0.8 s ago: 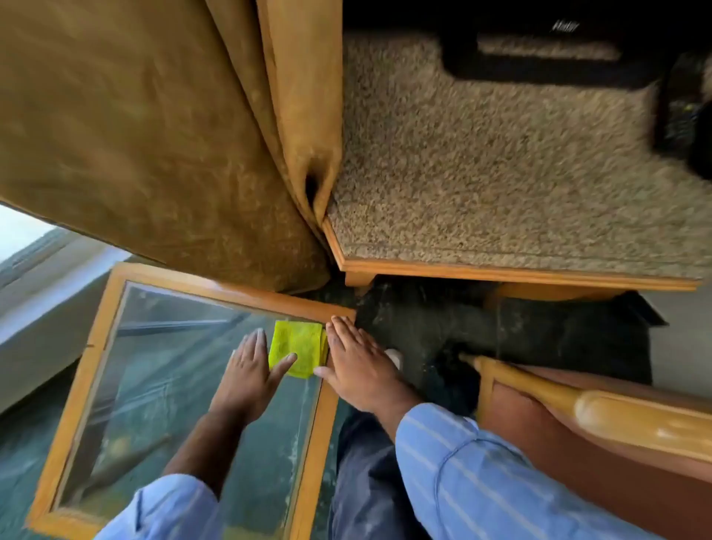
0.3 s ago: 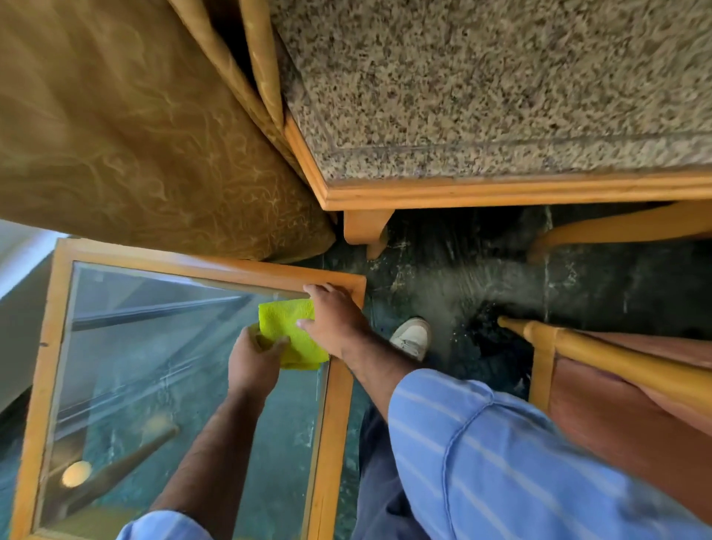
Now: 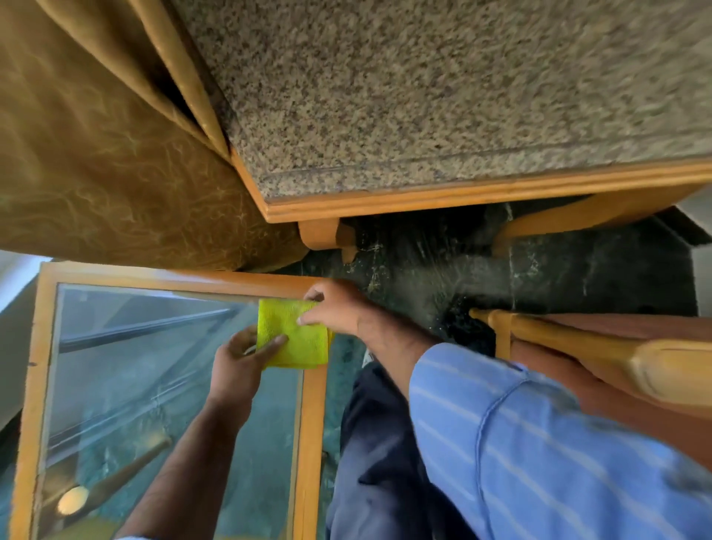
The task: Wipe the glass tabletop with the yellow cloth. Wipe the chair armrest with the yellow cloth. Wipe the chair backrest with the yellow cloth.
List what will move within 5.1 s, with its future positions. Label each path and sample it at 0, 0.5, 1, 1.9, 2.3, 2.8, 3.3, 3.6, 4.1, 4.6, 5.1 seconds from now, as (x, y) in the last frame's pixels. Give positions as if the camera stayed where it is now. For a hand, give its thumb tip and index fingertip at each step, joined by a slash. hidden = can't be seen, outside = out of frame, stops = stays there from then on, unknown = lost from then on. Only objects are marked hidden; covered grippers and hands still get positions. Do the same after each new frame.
folded yellow cloth: (293, 333) (525, 295) outside outside outside outside outside outside outside outside outside
left hand: (281, 340)/(281, 333) (493, 288)/(503, 269) outside outside (697, 425)/outside outside outside outside outside outside outside
right hand: (300, 324)/(306, 302) (539, 285)/(544, 258) outside outside outside outside outside outside outside outside outside

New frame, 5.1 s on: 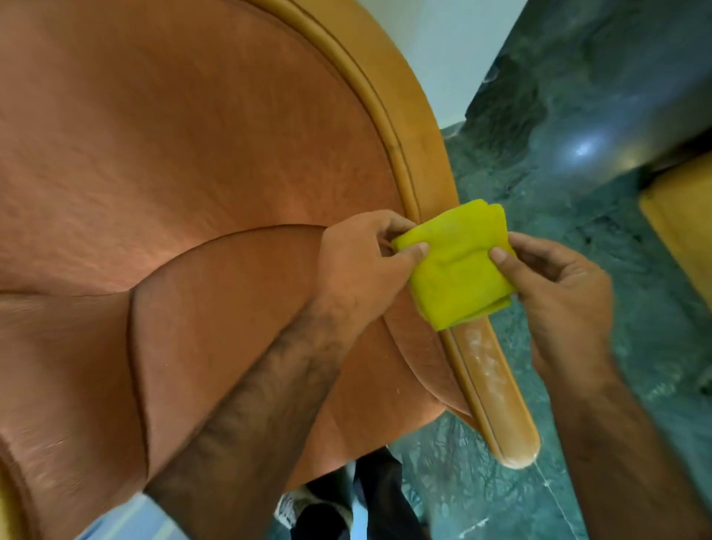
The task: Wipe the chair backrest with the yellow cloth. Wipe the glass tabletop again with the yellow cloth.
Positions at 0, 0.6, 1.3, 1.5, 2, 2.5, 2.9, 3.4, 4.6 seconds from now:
folded yellow cloth: (457, 265) (464, 263) (493, 352) (525, 420) (457, 246) (512, 386) (467, 276) (456, 257) outside
left hand: (424, 245)/(413, 233) (447, 176)/(451, 121) (446, 178)/(459, 117) (446, 178)/(458, 118) (447, 178)/(458, 118) (446, 177)/(455, 118) (446, 177)/(452, 120) (442, 205)/(416, 186) outside
right hand: (490, 253)/(501, 235) (421, 254)/(468, 221) (448, 345)/(495, 308) (476, 412)/(521, 375) (419, 231)/(472, 200) (466, 378)/(506, 338) (429, 267)/(474, 235) (500, 253)/(491, 253) outside

